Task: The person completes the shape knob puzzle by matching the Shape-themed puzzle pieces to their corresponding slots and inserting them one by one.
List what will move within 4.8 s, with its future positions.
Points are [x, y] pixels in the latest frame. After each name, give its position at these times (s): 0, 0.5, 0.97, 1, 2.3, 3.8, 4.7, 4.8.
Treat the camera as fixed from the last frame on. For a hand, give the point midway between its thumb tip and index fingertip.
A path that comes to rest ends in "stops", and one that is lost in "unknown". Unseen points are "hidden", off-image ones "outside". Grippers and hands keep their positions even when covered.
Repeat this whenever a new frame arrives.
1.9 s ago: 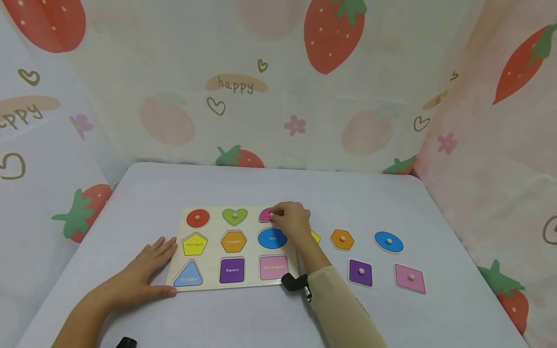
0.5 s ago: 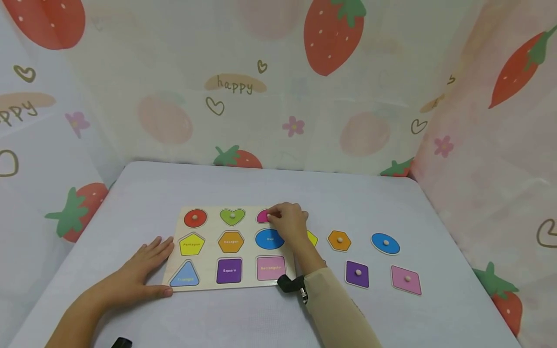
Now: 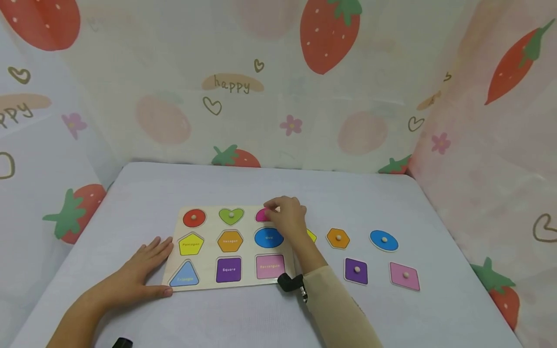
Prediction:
yellow pentagon puzzle piece: [311, 237] [311, 237] [311, 237] [311, 237] [305, 239] [281, 229] [252, 226] [250, 226]
right hand: [264, 205] [276, 209] [288, 223] [289, 223] [299, 233] [278, 225] [252, 223] [249, 223]

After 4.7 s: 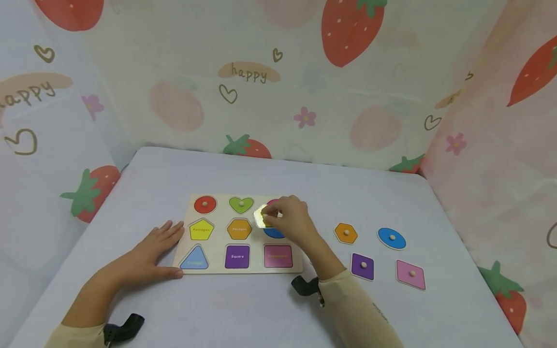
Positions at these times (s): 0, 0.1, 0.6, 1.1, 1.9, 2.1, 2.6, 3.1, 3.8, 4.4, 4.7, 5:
yellow pentagon puzzle piece: [265, 217] [263, 217] [245, 217] [228, 220] [204, 225] [202, 228] stops
right hand: [262, 213] [259, 213] [245, 215] [227, 215] [207, 219] [205, 221] [203, 223] [199, 223] [201, 222] stops

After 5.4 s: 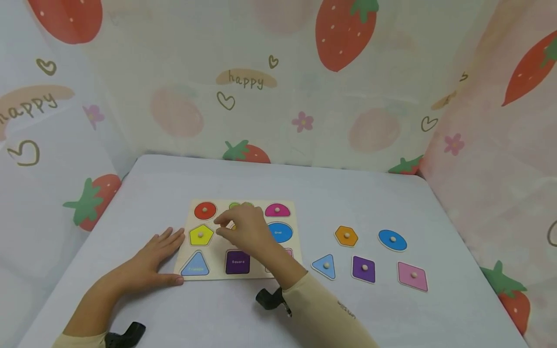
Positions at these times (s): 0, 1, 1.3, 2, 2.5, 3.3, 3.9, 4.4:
right hand: [217, 223] [286, 224] [308, 223] [340, 221] [343, 223] [340, 230] stops

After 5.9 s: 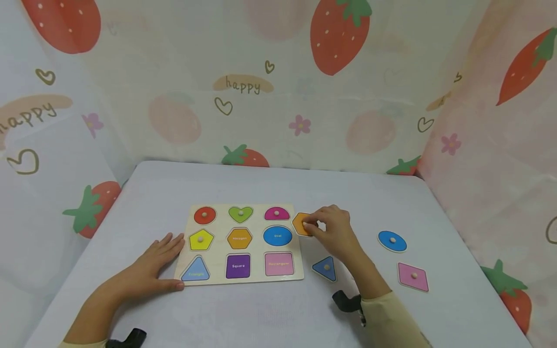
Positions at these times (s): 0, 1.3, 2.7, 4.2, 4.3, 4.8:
orange hexagon puzzle piece: [305, 224] [253, 231] [239, 236] stops
right hand: [299, 220] [252, 227] [238, 232] [236, 231] [237, 231] [244, 229]

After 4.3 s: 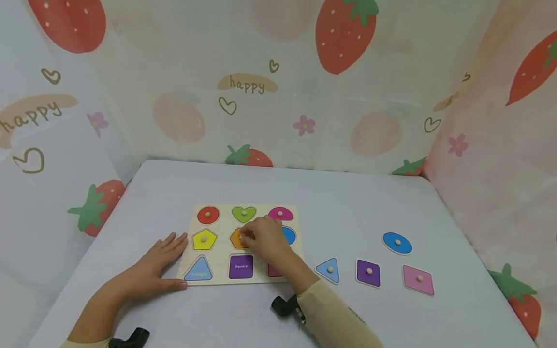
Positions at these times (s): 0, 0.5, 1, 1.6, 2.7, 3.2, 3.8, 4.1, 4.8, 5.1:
right hand: [240, 231] [247, 229] [266, 227] [300, 226] [355, 219] [370, 219] [383, 226] [385, 231] [384, 236] [384, 236]

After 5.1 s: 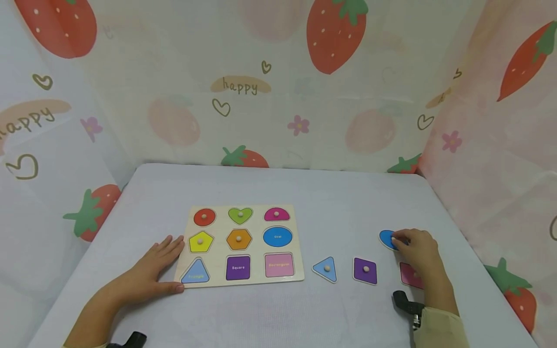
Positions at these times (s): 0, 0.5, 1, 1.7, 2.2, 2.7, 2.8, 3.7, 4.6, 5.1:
blue oval puzzle piece: [393, 240] [389, 237] [372, 230] [334, 221] [309, 218] [288, 222] [285, 223] [276, 231] [277, 235] [277, 236]
right hand: [381, 234] [378, 231] [363, 225] [327, 217] [304, 214] [285, 218] [283, 219] [274, 224] [272, 229] [273, 230]

